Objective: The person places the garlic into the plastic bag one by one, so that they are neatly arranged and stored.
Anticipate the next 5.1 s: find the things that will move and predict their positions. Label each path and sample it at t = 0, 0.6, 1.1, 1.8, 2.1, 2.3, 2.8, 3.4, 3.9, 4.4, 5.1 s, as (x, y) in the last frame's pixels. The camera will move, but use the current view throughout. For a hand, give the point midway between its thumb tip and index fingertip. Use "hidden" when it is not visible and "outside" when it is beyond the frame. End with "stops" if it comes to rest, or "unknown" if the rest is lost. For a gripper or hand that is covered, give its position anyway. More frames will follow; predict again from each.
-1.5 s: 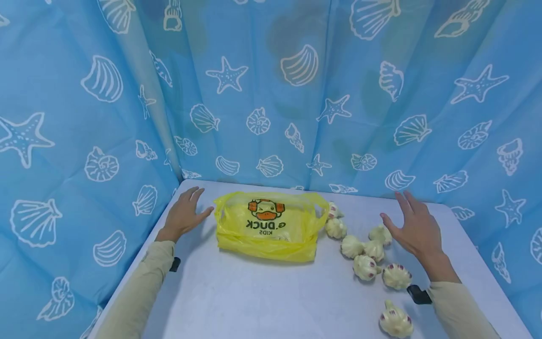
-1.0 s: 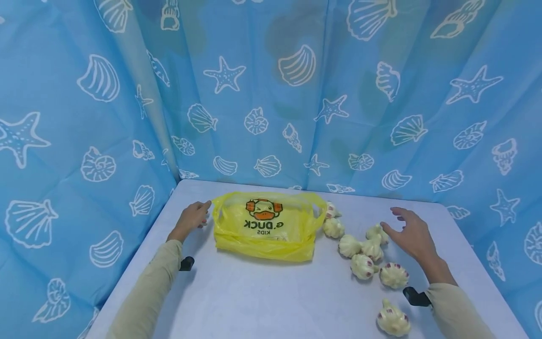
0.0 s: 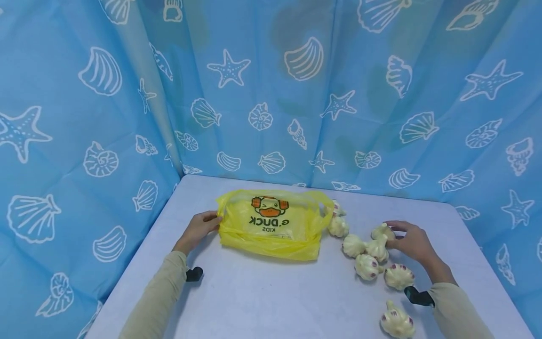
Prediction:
white garlic bulb: (382, 234) (382, 233) (384, 220) (340, 187) (310, 181) (291, 183) (257, 195) (246, 201) stops
right hand: (384, 231) (382, 230) (385, 217) (344, 184) (313, 178) (294, 179) (260, 190) (250, 198) (248, 198) (248, 198) (272, 174)

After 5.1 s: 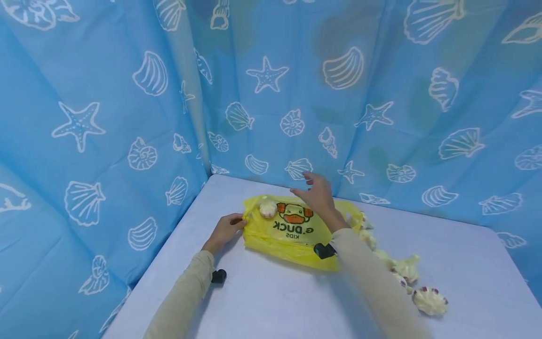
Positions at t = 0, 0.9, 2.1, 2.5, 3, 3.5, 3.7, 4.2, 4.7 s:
white garlic bulb: outside outside outside (378, 278) (353, 269) (355, 273) (356, 261) (326, 209) (293, 195)
right hand: (299, 180) (401, 227) (413, 332) (370, 273) (351, 263) (353, 266) (354, 255) (325, 207) (294, 195)

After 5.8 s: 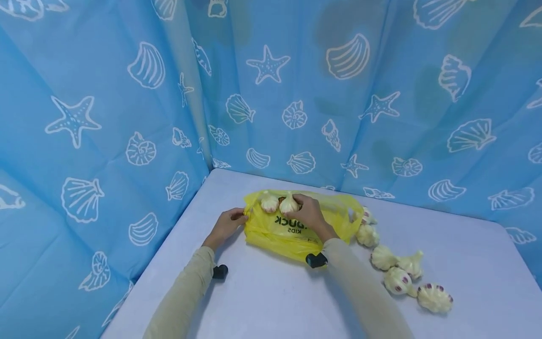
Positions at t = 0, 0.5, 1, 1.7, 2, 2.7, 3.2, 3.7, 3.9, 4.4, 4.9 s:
white garlic bulb: (411, 266) (411, 266) (411, 266) (411, 266) (411, 266) (410, 264) (411, 263) (395, 221) (374, 204) (328, 195) (313, 205)
right hand: (291, 202) (291, 202) (312, 191) (408, 232) (412, 243) (411, 260) (411, 258) (393, 221) (373, 205) (330, 194) (316, 203)

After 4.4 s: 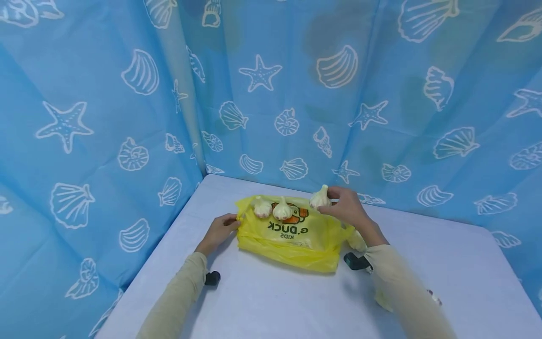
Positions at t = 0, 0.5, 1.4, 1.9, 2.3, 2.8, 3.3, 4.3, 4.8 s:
white garlic bulb: (319, 200) (305, 209) (301, 214) stops
right hand: (321, 199) (308, 208) (304, 211) (304, 212) (304, 212) (315, 197) (361, 196) (359, 236) (357, 237)

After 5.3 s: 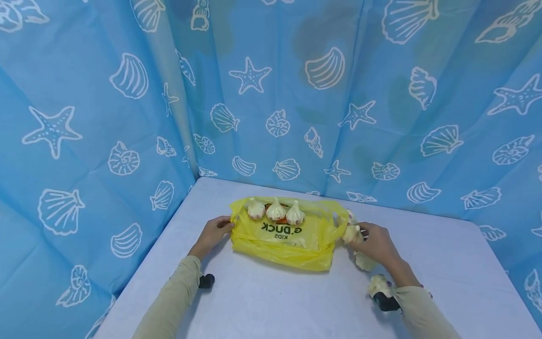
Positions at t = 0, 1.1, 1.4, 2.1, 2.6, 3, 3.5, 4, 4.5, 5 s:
white garlic bulb: (352, 234) (350, 203) (332, 198) (314, 216) (314, 219) (314, 219) (313, 218) (313, 216) (312, 217) (311, 221)
right hand: (353, 231) (353, 203) (336, 197) (318, 214) (318, 215) (318, 216) (316, 217) (315, 214) (315, 213) (312, 219)

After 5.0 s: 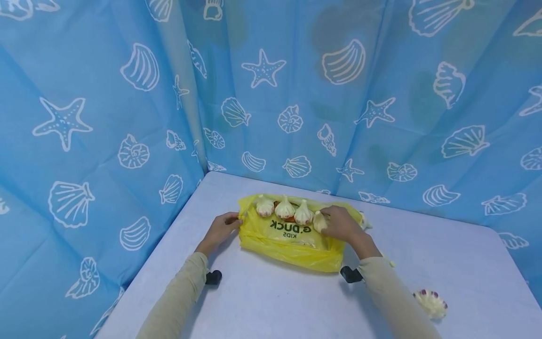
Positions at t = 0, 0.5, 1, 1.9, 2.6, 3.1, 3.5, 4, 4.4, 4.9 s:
white garlic bulb: (384, 263) (384, 263) (384, 263) (384, 263) (384, 263) (384, 263) (384, 263) (381, 260) (380, 254) (375, 252)
right hand: (322, 219) (321, 217) (324, 219) (327, 214) (382, 213) (423, 253) (391, 259) (376, 253) (375, 246) (370, 247)

